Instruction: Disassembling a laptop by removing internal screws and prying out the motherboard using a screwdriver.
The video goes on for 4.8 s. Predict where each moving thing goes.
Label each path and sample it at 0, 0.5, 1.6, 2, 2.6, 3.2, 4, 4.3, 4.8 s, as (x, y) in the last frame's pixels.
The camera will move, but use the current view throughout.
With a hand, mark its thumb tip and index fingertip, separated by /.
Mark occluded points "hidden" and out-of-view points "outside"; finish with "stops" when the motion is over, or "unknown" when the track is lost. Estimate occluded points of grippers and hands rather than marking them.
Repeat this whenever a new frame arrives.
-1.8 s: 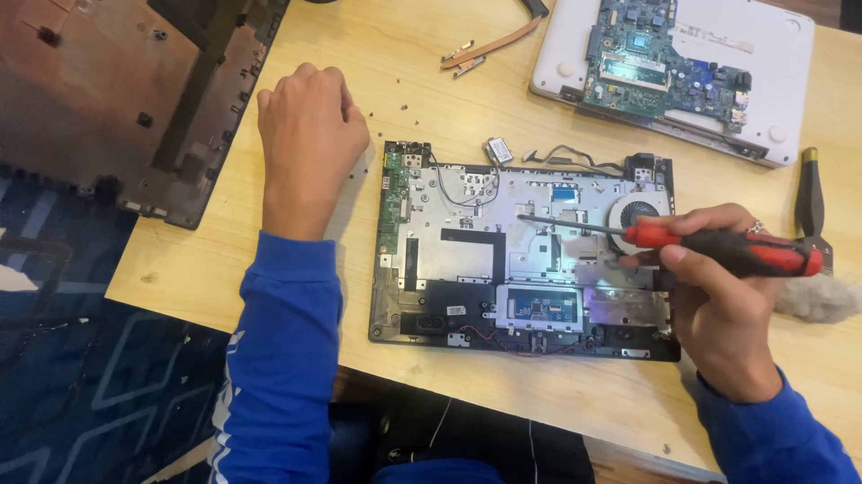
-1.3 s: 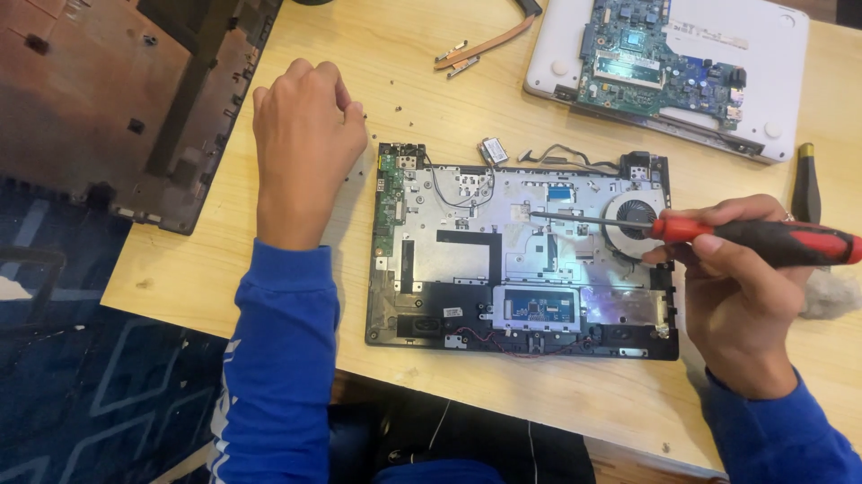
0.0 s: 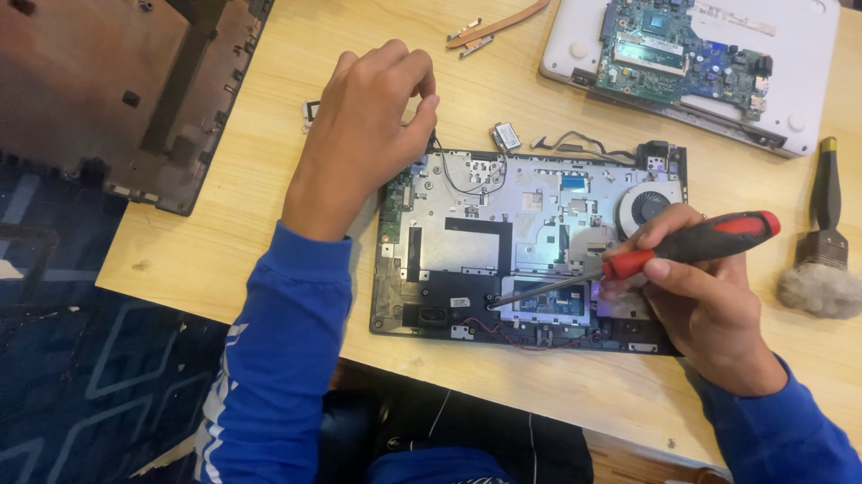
red and black screwdriver: (652, 257) (652, 264) (650, 259) (650, 260) (667, 271) (674, 267) (704, 248) (687, 254) (686, 257)
left hand: (425, 97)/(421, 104) (429, 98)/(423, 107) (509, 316)/(491, 281) (486, 316)/(487, 287) (489, 309)/(493, 279) (488, 294)/(486, 282) (484, 161)/(475, 171) (363, 87)/(352, 96) (372, 85)/(370, 92)
right hand: (649, 267)/(647, 249) (657, 280)/(650, 259) (653, 274)/(646, 254) (650, 274)/(646, 255) (668, 288)/(665, 265) (679, 285)/(675, 259) (722, 262)/(717, 234) (693, 268)/(689, 243) (687, 272)/(686, 248)

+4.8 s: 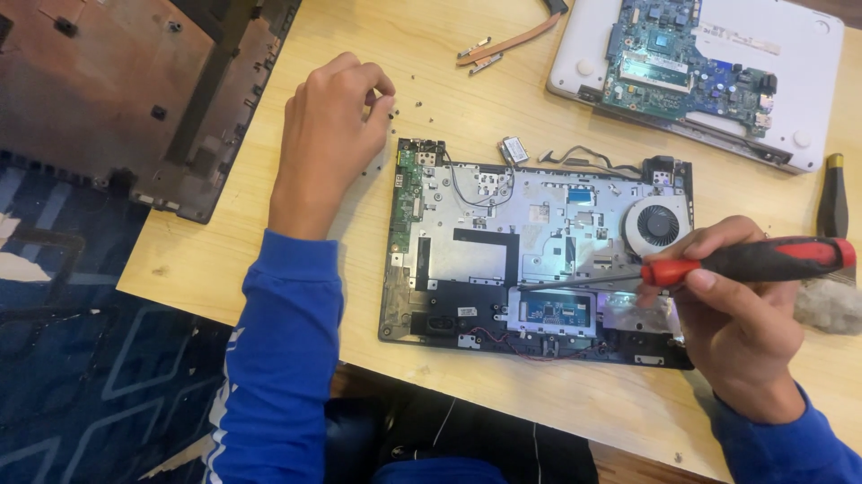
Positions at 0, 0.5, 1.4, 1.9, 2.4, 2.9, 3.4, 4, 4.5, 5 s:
red and black screwdriver: (692, 269) (692, 264) (718, 256) (732, 291) (635, 318) (587, 319) (627, 301) (672, 295) (664, 295) (664, 297)
left hand: (386, 99)/(384, 105) (363, 96)/(363, 88) (372, 165)/(356, 184) (530, 168)/(519, 189) (464, 114)/(445, 134) (480, 140)/(458, 156) stops
right hand: (694, 284)/(693, 259) (693, 276)/(694, 254) (713, 247)/(719, 242) (729, 310)/(768, 282) (627, 333)/(637, 308) (579, 333)/(589, 308) (633, 314)/(641, 284) (671, 306)/(675, 280) (665, 307)/(668, 283) (664, 310)/(669, 286)

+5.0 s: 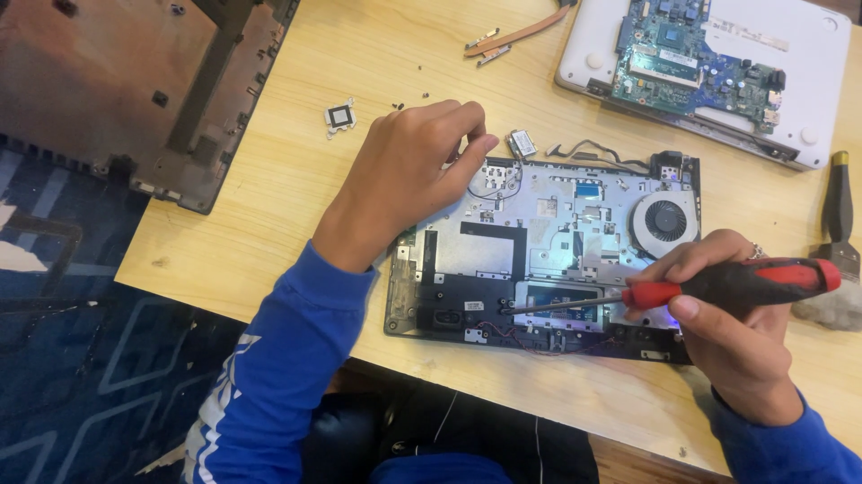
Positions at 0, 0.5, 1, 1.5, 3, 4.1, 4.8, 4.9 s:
red and black screwdriver: (675, 292) (676, 293) (680, 295) (682, 302) (616, 270) (606, 298) stops
left hand: (489, 138)/(464, 152) (489, 137)/(465, 151) (491, 141)/(466, 153) (490, 143)/(466, 153) (546, 323)/(539, 308) (527, 351)/(532, 322) (534, 328)/(545, 317) (532, 328)/(548, 320)
right hand: (675, 305)/(679, 281) (675, 306)/(679, 282) (677, 307)/(685, 282) (669, 307)/(684, 286) (553, 294)/(576, 267) (537, 325)/(572, 294) (527, 319)/(567, 288) (580, 339)/(554, 271)

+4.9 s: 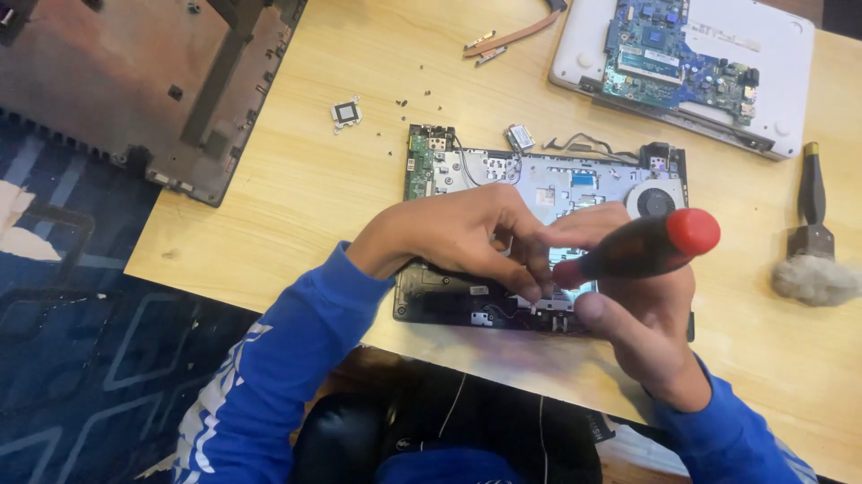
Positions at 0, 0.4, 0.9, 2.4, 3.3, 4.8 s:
red and black screwdriver: (606, 261) (596, 285) (618, 274) (600, 270) (620, 235) (594, 247)
left hand: (537, 301)/(551, 294) (533, 313)/(544, 301) (539, 305)/(563, 294) (541, 297)/(556, 279) (569, 282)/(552, 265) (543, 281)/(561, 279)
right hand: (585, 301)/(558, 243) (561, 321)/(543, 263) (588, 309)/(556, 260) (551, 293)/(545, 269) (571, 261)/(566, 224) (574, 269)/(559, 243)

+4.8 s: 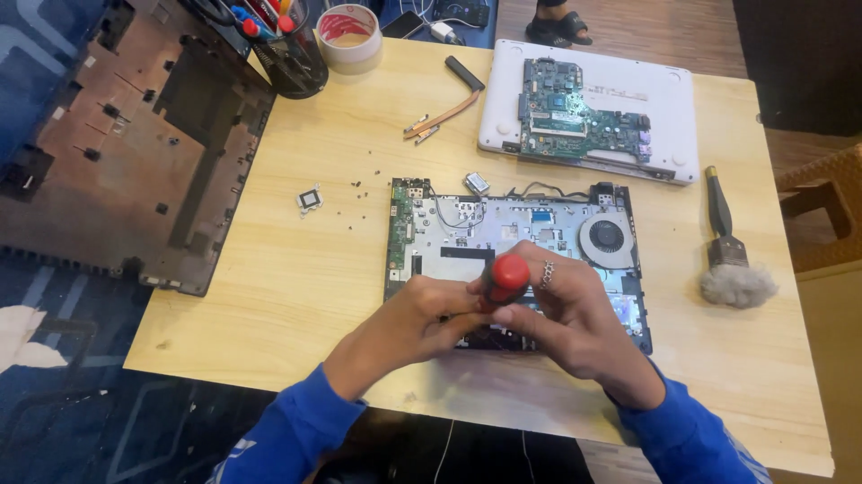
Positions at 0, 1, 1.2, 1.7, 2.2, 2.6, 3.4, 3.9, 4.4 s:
red and black screwdriver: (500, 292) (630, 215) (639, 214) (647, 233) (658, 241) (645, 236) (669, 247) stops
left hand: (487, 322)/(501, 318) (367, 160)/(364, 169) (336, 146)/(337, 154) (330, 163)/(339, 160) (354, 183)/(356, 180) (353, 179)/(353, 187) (358, 180)/(355, 182) (434, 196)/(431, 189) (530, 204)/(521, 191)
right hand: (492, 311)/(478, 291) (624, 222)/(634, 212) (640, 221)/(653, 212) (654, 232)/(676, 222) (656, 239)/(677, 216) (651, 241)/(667, 206) (650, 236)/(659, 216) (588, 251)/(611, 199) (625, 234)/(613, 208)

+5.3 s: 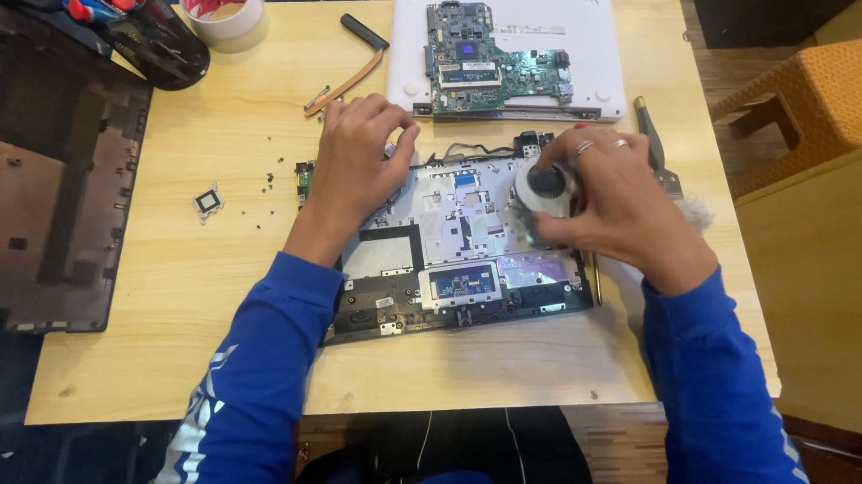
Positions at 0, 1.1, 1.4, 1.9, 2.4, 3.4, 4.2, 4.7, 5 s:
silver laptop cooling fan: (545, 184) (622, 156) stops
green laptop motherboard: (483, 69) (481, 73) (484, 133) (490, 238) (471, 250) (473, 240) stops
left hand: (413, 128)/(410, 134) (462, 81)/(426, 64) (451, 176)/(432, 132) (469, 282)/(489, 255) (430, 203)/(435, 168) (421, 196)/(425, 161) (428, 200)/(432, 159) stops
right hand: (529, 224)/(549, 184) (606, 130)/(625, 120) (600, 115)/(598, 97) (512, 186)/(506, 147) (484, 218)/(480, 192) (537, 214)/(540, 185) (535, 225)/(534, 214) (579, 235)/(554, 210) (582, 241)/(554, 215)

